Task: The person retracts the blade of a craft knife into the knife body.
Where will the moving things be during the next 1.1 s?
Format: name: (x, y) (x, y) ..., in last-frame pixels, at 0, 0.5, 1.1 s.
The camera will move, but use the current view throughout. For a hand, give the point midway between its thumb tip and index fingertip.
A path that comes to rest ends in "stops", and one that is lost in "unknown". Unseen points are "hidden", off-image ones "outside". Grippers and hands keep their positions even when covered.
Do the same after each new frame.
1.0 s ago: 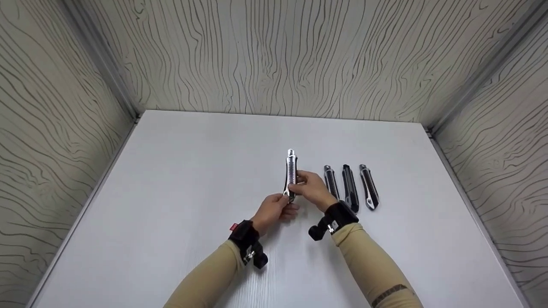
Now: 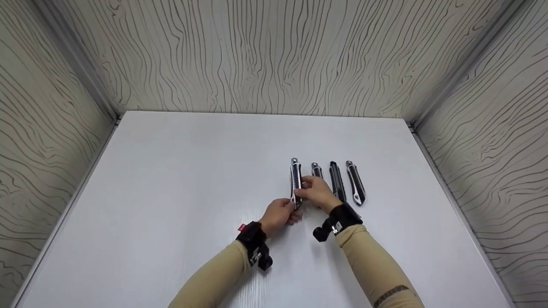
left hand: (304, 213) (296, 212) (290, 208)

